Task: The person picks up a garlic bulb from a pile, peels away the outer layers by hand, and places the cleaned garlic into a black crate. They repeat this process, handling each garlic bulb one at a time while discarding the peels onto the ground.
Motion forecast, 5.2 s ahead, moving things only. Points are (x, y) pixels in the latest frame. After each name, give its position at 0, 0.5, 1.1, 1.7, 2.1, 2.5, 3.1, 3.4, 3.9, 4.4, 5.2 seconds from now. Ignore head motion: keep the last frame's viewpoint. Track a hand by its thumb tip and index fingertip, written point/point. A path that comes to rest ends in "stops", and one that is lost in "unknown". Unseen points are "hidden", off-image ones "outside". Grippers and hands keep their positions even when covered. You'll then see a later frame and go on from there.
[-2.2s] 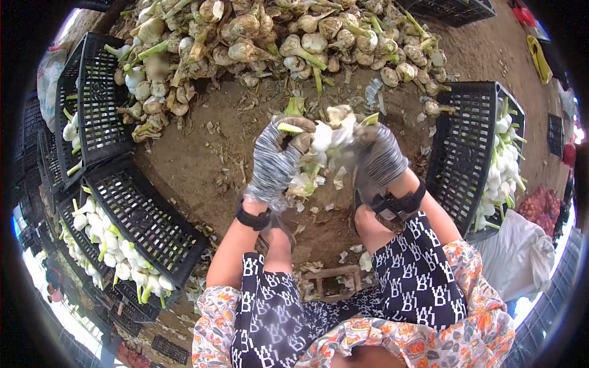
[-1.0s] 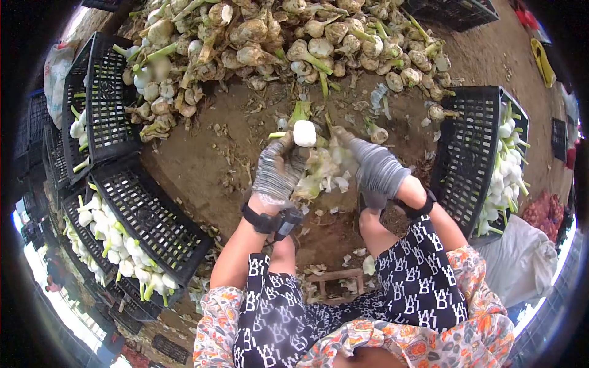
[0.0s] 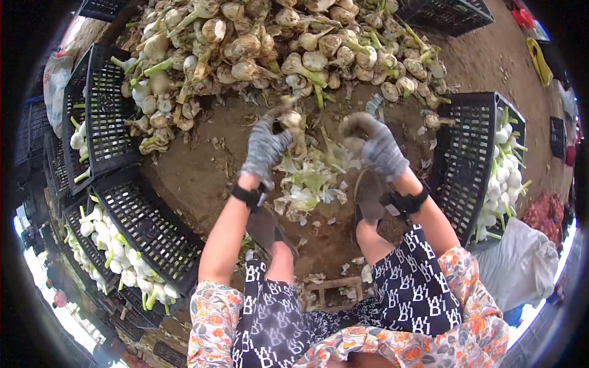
small garlic bulb with green stem: (291, 121) (318, 150) (318, 153) (308, 153) (305, 156) (311, 162) (318, 164) (317, 158) (301, 152) (334, 156) hidden
large garlic bulb with thick green stem: (245, 70) (245, 70) (245, 70) (245, 70) (245, 70) (245, 70) (245, 70) (245, 70) (245, 70) (245, 70) (275, 95)
left hand: (299, 131)/(288, 109) (325, 165)/(314, 135) (314, 159)/(318, 138) (294, 141)/(316, 143) (299, 146)/(301, 137) (312, 170)/(315, 145) (313, 167)/(311, 148) (318, 167)/(311, 147) (282, 147)/(292, 137) (321, 153)/(319, 137) (263, 103)/(281, 93)
right hand: (345, 137)/(344, 129) (329, 142)/(328, 138) (338, 141)/(330, 139) (325, 154)/(326, 143) (327, 154)/(323, 143) (339, 149)/(335, 141) (330, 152)/(325, 147) (331, 159)/(328, 148) (341, 185)/(336, 183) (348, 163)/(338, 138) (332, 154)/(333, 125)

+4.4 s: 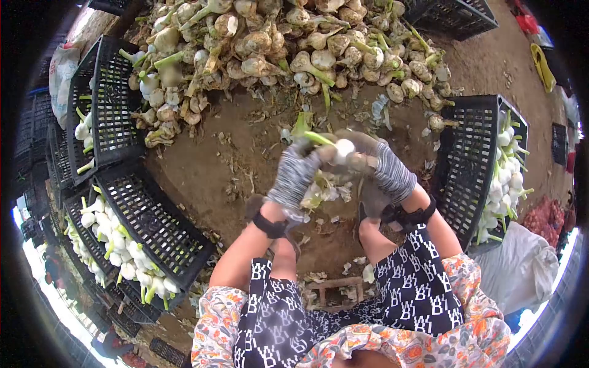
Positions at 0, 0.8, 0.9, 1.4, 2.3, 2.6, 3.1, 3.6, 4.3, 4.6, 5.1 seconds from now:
large garlic bulb with thick green stem: (255, 66) (286, 90) (324, 131) (337, 159) (333, 160) (348, 163) (354, 153) (351, 167) (352, 173) (349, 169) (353, 176)
left hand: (328, 148)/(327, 133) (273, 97)/(291, 88) (313, 127)/(321, 117) (355, 182)/(330, 141) (319, 137)/(341, 144) (331, 148)/(352, 147) (327, 161)/(339, 142) (346, 167)/(346, 148) (362, 191)/(348, 151) (357, 185)/(350, 154) (323, 150)/(354, 153)
right hand: (355, 158)/(345, 135) (340, 149)/(341, 121) (328, 147)/(334, 118) (340, 145)/(340, 143) (355, 180)/(351, 157) (391, 154)/(381, 150) (396, 171)/(390, 153) (390, 169)/(388, 147) (360, 173)/(362, 160) (365, 167)/(363, 158) (372, 181)/(365, 162)

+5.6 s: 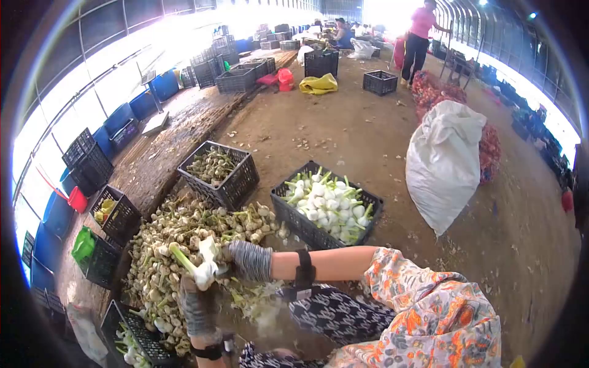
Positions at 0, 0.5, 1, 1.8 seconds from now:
large garlic bulb with thick green stem: (202, 273) (223, 308) (189, 288) (260, 225)
left hand: (188, 278)/(202, 270) (214, 313)/(211, 305) (180, 295)/(183, 284) (225, 252)/(228, 251)
right hand: (217, 263)/(211, 260) (237, 277)/(230, 279) (249, 248)/(226, 265) (263, 215)/(258, 225)

